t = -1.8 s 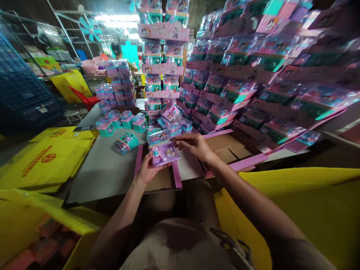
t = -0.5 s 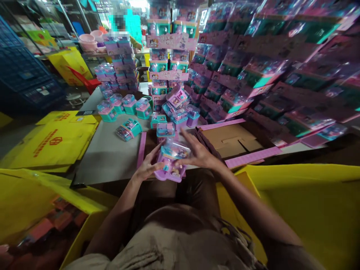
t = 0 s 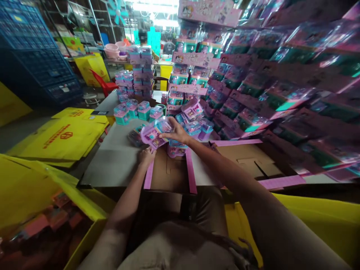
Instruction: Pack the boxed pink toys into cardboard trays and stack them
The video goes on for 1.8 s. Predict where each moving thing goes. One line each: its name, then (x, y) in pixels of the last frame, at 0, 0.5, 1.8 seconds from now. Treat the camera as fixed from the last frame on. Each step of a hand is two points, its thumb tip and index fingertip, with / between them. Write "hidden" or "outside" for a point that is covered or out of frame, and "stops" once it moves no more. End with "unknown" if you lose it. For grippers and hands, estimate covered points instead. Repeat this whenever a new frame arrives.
purple toy house with clear lid: (156, 133) (160, 143) (166, 144)
left hand: (155, 150)/(153, 148) (149, 151)/(151, 149) (169, 144)/(170, 131)
right hand: (158, 136)/(163, 119) (161, 146)/(153, 129) (177, 149)/(173, 134)

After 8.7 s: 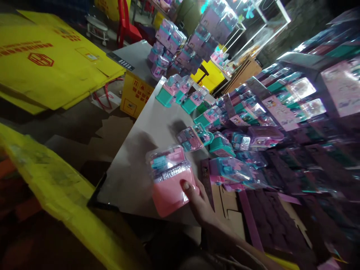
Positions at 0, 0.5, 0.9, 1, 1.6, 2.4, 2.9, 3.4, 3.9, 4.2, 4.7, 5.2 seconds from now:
pink toy house with clear lid: (172, 180) (161, 171) (160, 166) stops
pink toy house with clear lid: hidden hidden hidden outside outside outside outside outside (307, 255) (264, 213) (261, 210) (258, 208)
right hand: (182, 179)/(174, 169) (181, 174)/(173, 160) (315, 230)/(235, 203) (332, 245)/(253, 222) (340, 257)/(278, 212) outside/(302, 244) outside/(296, 243) outside (296, 258)/(289, 216) (251, 219)/(244, 202) stops

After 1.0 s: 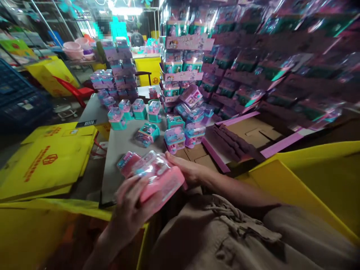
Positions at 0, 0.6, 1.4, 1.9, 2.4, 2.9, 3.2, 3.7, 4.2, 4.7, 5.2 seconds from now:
pink toy house with clear lid: (159, 180) (201, 163) (236, 163) (238, 167) (257, 188) (215, 155) (205, 148) (207, 147) (205, 147) stops
left hand: (156, 195)/(169, 191) (185, 170)/(180, 161) (213, 158)/(213, 162) (219, 163)/(214, 163) (222, 174)/(220, 176) (212, 167)/(196, 151) (204, 159)/(191, 148) (205, 157)/(191, 149) (202, 156)/(191, 150) (201, 157)/(192, 155) (200, 158)/(190, 148)
right hand: (160, 152)/(151, 163) (210, 147)/(193, 145) (241, 157)/(223, 150) (246, 159)/(222, 151) (282, 193)/(230, 153) (215, 160)/(205, 141) (215, 155)/(209, 147) (216, 156)/(209, 148) (215, 155)/(209, 147) (215, 156)/(209, 147) (217, 155)/(213, 149)

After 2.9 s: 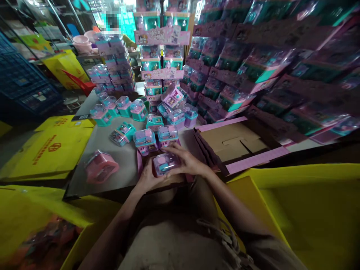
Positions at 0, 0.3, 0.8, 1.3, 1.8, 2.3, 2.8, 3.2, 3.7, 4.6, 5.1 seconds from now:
pink toy house with clear lid: (101, 167) (101, 167) (101, 167) (101, 167) (101, 167) (101, 167) (102, 166) (101, 166) (100, 166) (152, 173) (164, 195)
pink toy house with clear lid: (166, 164) (169, 153) stops
left hand: (169, 175)/(159, 156) (169, 164)/(160, 151) (173, 162)/(161, 152) (171, 161)/(161, 153) (171, 162)/(164, 158) (169, 163)/(160, 151) (110, 171)/(97, 159) unknown
right hand: (167, 169)/(163, 147) (184, 161)/(182, 152) (185, 162)/(182, 153) (184, 161)/(182, 152) (184, 162)/(183, 152) (185, 161)/(186, 154) (180, 167)/(177, 157) (154, 187)/(146, 177) (151, 194)/(143, 190) (173, 165)/(167, 156) (173, 193)/(158, 173)

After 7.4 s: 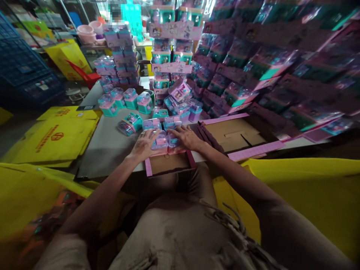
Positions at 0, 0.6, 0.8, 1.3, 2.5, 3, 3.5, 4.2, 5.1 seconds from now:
teal toy house with clear lid: (130, 124) (130, 124) (130, 124) (130, 124) (126, 125) (130, 137) (172, 156) (179, 153) (181, 155)
left hand: (157, 146)/(158, 131) (157, 148)/(153, 131) (148, 158)/(140, 145) (154, 146)/(150, 133) (132, 131)/(120, 125) (127, 153)/(120, 123) (171, 170)/(163, 151) (178, 166)/(168, 146) (116, 111)/(106, 107)
right hand: (171, 149)/(167, 130) (171, 148)/(168, 127) (164, 148)/(158, 132) (173, 143)/(172, 125) (169, 149)/(164, 138) (171, 142)/(161, 130) (184, 166)/(183, 146) (191, 162)/(183, 156) (200, 156)/(194, 150)

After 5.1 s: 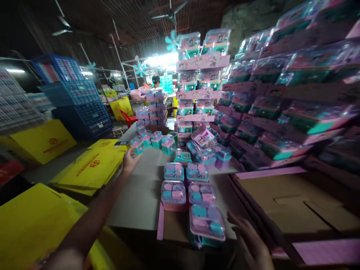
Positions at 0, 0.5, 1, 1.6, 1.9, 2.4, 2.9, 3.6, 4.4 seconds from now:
teal toy house with clear lid: (137, 146) (138, 143) (137, 152) (173, 205) (173, 212) (172, 215) (174, 217) stops
left hand: (142, 153)/(136, 148) (142, 141)/(135, 141) (135, 148)/(132, 148) (156, 208)/(153, 204) (162, 226)/(162, 225) (159, 227)/(163, 225) (177, 230)/(182, 205) (164, 179)/(160, 166) (177, 171)/(171, 160)

